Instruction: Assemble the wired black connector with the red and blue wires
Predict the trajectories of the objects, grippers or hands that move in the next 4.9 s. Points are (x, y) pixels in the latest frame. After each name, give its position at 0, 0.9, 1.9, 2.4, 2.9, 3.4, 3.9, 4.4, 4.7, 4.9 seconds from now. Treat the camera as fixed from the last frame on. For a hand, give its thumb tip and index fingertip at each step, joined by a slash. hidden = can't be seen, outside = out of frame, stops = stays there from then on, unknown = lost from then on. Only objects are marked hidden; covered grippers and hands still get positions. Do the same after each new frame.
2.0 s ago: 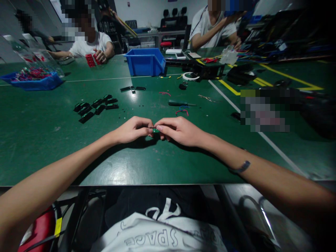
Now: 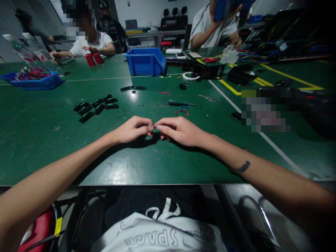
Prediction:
left hand: (154, 129)/(152, 136) (157, 126)/(152, 135) (157, 125)/(152, 136) (157, 125)/(152, 136) (157, 126)/(152, 136) (154, 121)/(151, 132) (150, 114)/(149, 121) (156, 123)/(151, 133) stops
right hand: (158, 128)/(154, 133) (158, 128)/(154, 133) (159, 126)/(155, 134) (159, 126)/(154, 134) (159, 127)/(154, 133) (158, 126)/(155, 132) (158, 123)/(157, 131) (158, 123)/(155, 130) (159, 120)/(157, 120) (163, 114)/(164, 116)

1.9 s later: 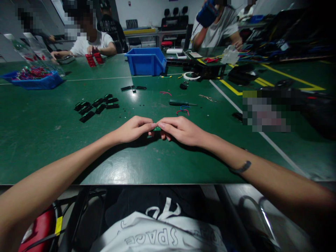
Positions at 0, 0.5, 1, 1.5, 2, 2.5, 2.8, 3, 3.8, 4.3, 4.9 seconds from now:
left hand: (157, 125)/(153, 136) (157, 125)/(153, 135) (157, 126)/(152, 135) (154, 120)/(151, 132) (151, 113)/(149, 121) (157, 123)/(152, 132) stops
right hand: (160, 126)/(155, 134) (159, 125)/(155, 133) (159, 126)/(155, 133) (159, 125)/(156, 131) (159, 123)/(157, 130) (159, 123)/(156, 130) (159, 120)/(158, 119) (164, 113)/(164, 116) (165, 111)/(159, 116) (156, 130)/(152, 125) (157, 129)/(151, 126)

